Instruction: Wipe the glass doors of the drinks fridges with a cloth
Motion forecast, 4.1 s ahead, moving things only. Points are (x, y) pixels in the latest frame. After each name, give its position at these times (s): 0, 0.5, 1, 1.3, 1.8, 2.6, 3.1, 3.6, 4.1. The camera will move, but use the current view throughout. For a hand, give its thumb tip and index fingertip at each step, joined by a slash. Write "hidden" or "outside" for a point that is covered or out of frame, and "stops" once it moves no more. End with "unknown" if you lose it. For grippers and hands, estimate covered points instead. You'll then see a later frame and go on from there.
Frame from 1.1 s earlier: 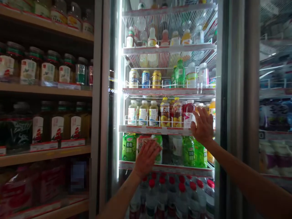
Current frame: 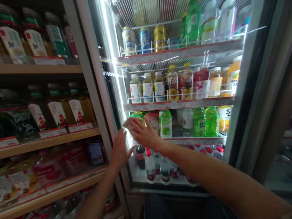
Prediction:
small beige cloth: (130, 123) (143, 125) (181, 109) (184, 129) (201, 123) (234, 139) (209, 143) (189, 133) (180, 128)
left hand: (134, 145)/(126, 132) (130, 148)/(128, 137) (161, 140)/(160, 127) (169, 140)/(167, 126) (170, 139)/(166, 126) (169, 140)/(166, 127) (167, 144)/(167, 130) (165, 148)/(165, 134) (156, 151)/(154, 137)
right hand: (134, 134)/(127, 128) (152, 139)/(143, 133) (181, 130)/(175, 119) (189, 143)/(181, 134) (203, 137)/(196, 126) (230, 149)/(231, 137) (213, 154)/(204, 142) (193, 149)/(185, 138) (184, 145)/(177, 133)

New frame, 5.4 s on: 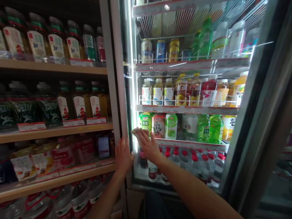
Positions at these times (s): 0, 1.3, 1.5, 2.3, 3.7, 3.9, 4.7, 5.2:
small beige cloth: (137, 132) (195, 124) (201, 138) (232, 139) (231, 113) (230, 105) (237, 80) (203, 79)
left hand: (130, 151)/(128, 138) (162, 143)/(163, 131) (169, 143)/(172, 130) (176, 142)/(179, 130) (165, 130)/(164, 117) (164, 128)/(163, 116) (169, 105)/(166, 94) (169, 102)/(167, 91)
right hand: (143, 148)/(136, 138) (197, 141)/(192, 130) (204, 147)/(196, 136) (227, 148)/(229, 136) (225, 123)/(226, 111) (223, 118)/(225, 105) (225, 93)/(232, 75) (198, 93)/(201, 77)

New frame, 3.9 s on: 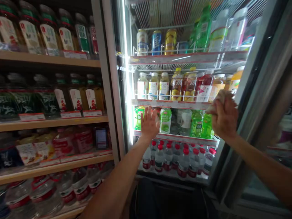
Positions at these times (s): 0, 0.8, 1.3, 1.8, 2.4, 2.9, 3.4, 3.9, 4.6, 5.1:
small beige cloth: (219, 102) (228, 76) (194, 74) (180, 60) (220, 17) (216, 11) outside outside outside outside
left hand: (156, 123)/(155, 111) (160, 100)/(159, 89) (161, 97)/(159, 86) (157, 73)/(152, 60) (164, 49)/(159, 33) (163, 42)/(156, 28) (163, 25)/(154, 10) (160, 24)/(152, 1) outside outside
right hand: (212, 114)/(215, 101) (216, 89)/(223, 71) (189, 89)/(192, 72) (176, 74)/(178, 57) (201, 42)/(211, 17) (204, 32)/(212, 5) (207, 20)/outside (200, 3)/outside outside outside

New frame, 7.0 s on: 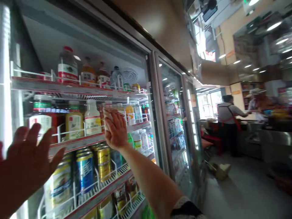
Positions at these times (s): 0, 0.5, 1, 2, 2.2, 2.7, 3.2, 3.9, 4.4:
small beige cloth: (110, 114) (111, 116) (96, 126) (120, 101) (133, 95) (148, 93) (138, 88) (115, 98) (124, 108)
right hand: (105, 131)/(105, 119) (105, 130)/(106, 118) (95, 142)/(93, 129) (117, 111)/(115, 100) (126, 104)/(127, 94) (142, 98)/(143, 89) (133, 96)/(133, 85) (136, 106)/(137, 97) (140, 107)/(142, 100)

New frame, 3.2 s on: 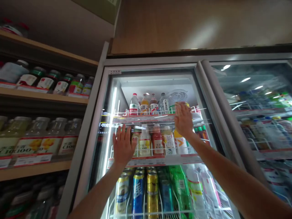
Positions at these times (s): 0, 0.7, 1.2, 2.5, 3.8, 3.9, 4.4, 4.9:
small beige cloth: (181, 108) (156, 123) (165, 133) (122, 136) (123, 152) (143, 162) (149, 140) (142, 135)
left hand: (135, 138)/(131, 127) (165, 132)/(162, 122) (164, 140)/(163, 130) (135, 146)/(135, 135) (128, 165)/(130, 151) (138, 172)/(142, 159) (149, 151)/(153, 140) (148, 148)/(151, 137)
right hand: (176, 118)/(175, 106) (181, 130)/(182, 119) (188, 131)/(190, 121) (178, 138)/(185, 128) (180, 140)/(185, 130) (180, 140)/(185, 130) (174, 149)/(173, 136) (180, 146)/(179, 135)

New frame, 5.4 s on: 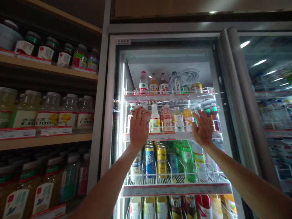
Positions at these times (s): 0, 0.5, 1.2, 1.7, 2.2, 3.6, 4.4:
small beige cloth: (142, 114) (158, 137) (131, 123) (141, 129) (153, 130) (132, 101) (127, 117)
left hand: (151, 127)/(153, 116) (150, 144)/(157, 135) (141, 135)/(143, 124) (143, 140)/(146, 129) (150, 140)/(154, 130) (144, 111)/(146, 101) (139, 128)/(141, 117)

